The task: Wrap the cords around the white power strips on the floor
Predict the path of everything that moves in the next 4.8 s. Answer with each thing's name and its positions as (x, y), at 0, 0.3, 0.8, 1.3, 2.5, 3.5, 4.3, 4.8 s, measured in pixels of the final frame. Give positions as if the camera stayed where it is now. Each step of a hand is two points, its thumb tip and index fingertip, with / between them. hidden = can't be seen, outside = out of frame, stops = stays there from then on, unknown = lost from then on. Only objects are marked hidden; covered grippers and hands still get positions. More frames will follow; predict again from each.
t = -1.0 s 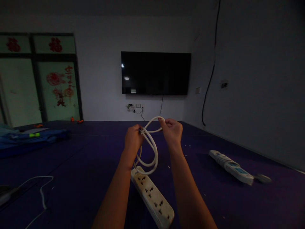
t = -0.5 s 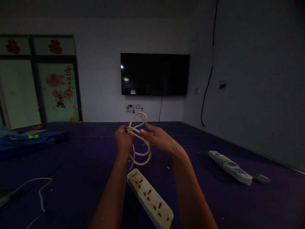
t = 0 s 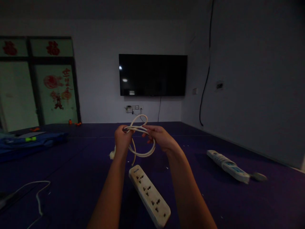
cream-white power strip with cord: (148, 194) (149, 194) (147, 189) (147, 189) (147, 197) (151, 198) (152, 202) (157, 202)
left hand: (133, 129)/(130, 131) (134, 128)/(131, 128) (137, 127)/(133, 127) (144, 129)/(139, 127) (144, 126)/(139, 118) (146, 133)/(146, 123) (145, 127)/(141, 136) (139, 123)/(141, 133)
right hand: (146, 131)/(139, 127) (148, 128)/(142, 125) (147, 121)/(143, 128) (156, 118)/(150, 125) (165, 116)/(155, 120) (158, 116)/(151, 122) (154, 116)/(146, 120) (152, 119)/(144, 124)

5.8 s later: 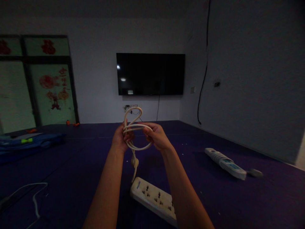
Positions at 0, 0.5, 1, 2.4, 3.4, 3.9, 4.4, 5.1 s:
cream-white power strip with cord: (156, 200) (157, 196) (153, 192) (152, 198) stops
left hand: (126, 118)/(126, 133) (121, 117)/(130, 126) (123, 119)/(131, 123) (127, 120)/(132, 130) (137, 128)/(144, 128) (138, 126)/(142, 133) (137, 124)/(135, 135) (145, 134)/(138, 118)
right hand: (144, 127)/(137, 126) (144, 122)/(139, 124) (141, 126)/(143, 128) (149, 117)/(150, 123) (153, 119)/(155, 125) (150, 119)/(152, 124) (154, 112)/(147, 116) (145, 127)/(145, 113)

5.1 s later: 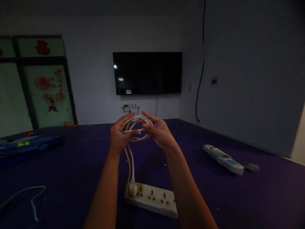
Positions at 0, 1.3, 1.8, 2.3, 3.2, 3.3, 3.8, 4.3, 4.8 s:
left hand: (142, 133)/(135, 117) (135, 125)/(127, 114) (143, 128)/(137, 125) (146, 134)/(138, 125) (149, 134)/(141, 133) (143, 124)/(138, 134) (146, 127)/(135, 126) (144, 139)/(142, 137) (149, 144)/(147, 142)
right hand: (142, 126)/(142, 112) (137, 120)/(133, 115) (144, 122)/(144, 116) (145, 119)/(142, 121) (148, 123)/(147, 126) (147, 123)/(145, 126) (141, 123)/(143, 126) (147, 121)/(147, 126) (152, 123)/(153, 129)

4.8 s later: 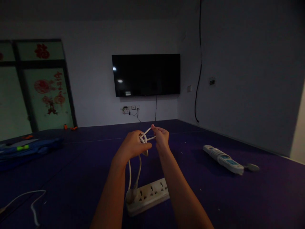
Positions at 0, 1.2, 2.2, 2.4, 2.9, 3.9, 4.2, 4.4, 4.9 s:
cream-white power strip with cord: (152, 195) (148, 195) (149, 196) (150, 196) (151, 196) (147, 190) (144, 190) (143, 182) (128, 185)
left hand: (148, 145)/(146, 144) (136, 138)/(135, 136) (140, 156)/(140, 146) unknown
right hand: (152, 124)/(152, 130) (147, 117)/(146, 123) (161, 118)/(160, 123) (156, 125)/(156, 129) (148, 138)/(150, 143) (140, 194)/(134, 180) (160, 206)/(146, 191) (148, 186)/(141, 183) (137, 182)/(125, 179)

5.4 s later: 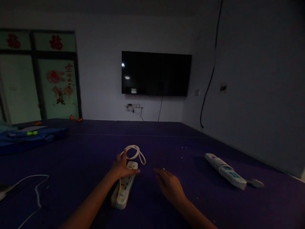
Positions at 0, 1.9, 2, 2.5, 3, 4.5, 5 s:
cream-white power strip with cord: (126, 183) (68, 171) stops
white power strip with blue sockets: (224, 170) (224, 170) (224, 170) (230, 170) (228, 171) (149, 174) (146, 180)
left hand: (138, 172)/(125, 151) (104, 162)/(101, 153) (119, 170)/(120, 159) (129, 186)/(132, 181) (132, 185)/(135, 187) (140, 187)/(146, 182) (147, 202)/(148, 197)
right hand: (159, 178)/(153, 171) (161, 176)/(155, 173) (166, 171)/(160, 168) (218, 164)/(232, 162) (217, 168)/(230, 166) (155, 172)/(141, 186) (156, 176)/(141, 188)

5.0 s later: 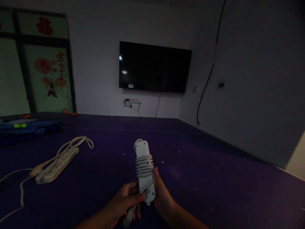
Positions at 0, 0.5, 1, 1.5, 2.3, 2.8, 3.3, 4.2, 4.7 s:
white power strip with blue sockets: (145, 172) (142, 174) (141, 174) (138, 172) (129, 171) (118, 163) (133, 174) (133, 173) (139, 181)
left hand: (147, 194)/(147, 188) (140, 186)/(141, 190) (142, 190)/(141, 186) (142, 197)/(142, 186) (138, 185)/(138, 178) (127, 173)/(129, 170) (134, 183)/(140, 184) (135, 183)/(141, 182) (138, 202)/(148, 197)
right hand: (155, 168)/(140, 179) (151, 172)/(137, 185) (148, 177)/(141, 182) (145, 183)/(139, 177) (144, 188)/(137, 175) (143, 183)/(141, 193) (170, 159)/(163, 155) (172, 167)/(162, 155) (146, 193)/(135, 191)

